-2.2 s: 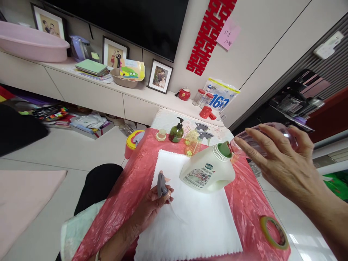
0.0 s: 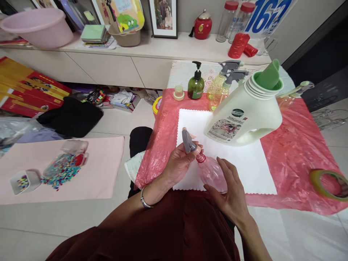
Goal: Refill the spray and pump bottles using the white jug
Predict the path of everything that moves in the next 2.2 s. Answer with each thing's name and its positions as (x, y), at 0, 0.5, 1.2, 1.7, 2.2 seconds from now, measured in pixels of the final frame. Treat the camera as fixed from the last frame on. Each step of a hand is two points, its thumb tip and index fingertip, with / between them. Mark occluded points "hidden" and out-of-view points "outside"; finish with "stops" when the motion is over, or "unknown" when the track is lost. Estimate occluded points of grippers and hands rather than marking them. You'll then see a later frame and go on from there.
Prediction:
left hand: (199, 152)/(197, 144) (200, 158)/(200, 147) (200, 158)/(202, 149) (202, 156)/(201, 151) (201, 157)/(196, 152)

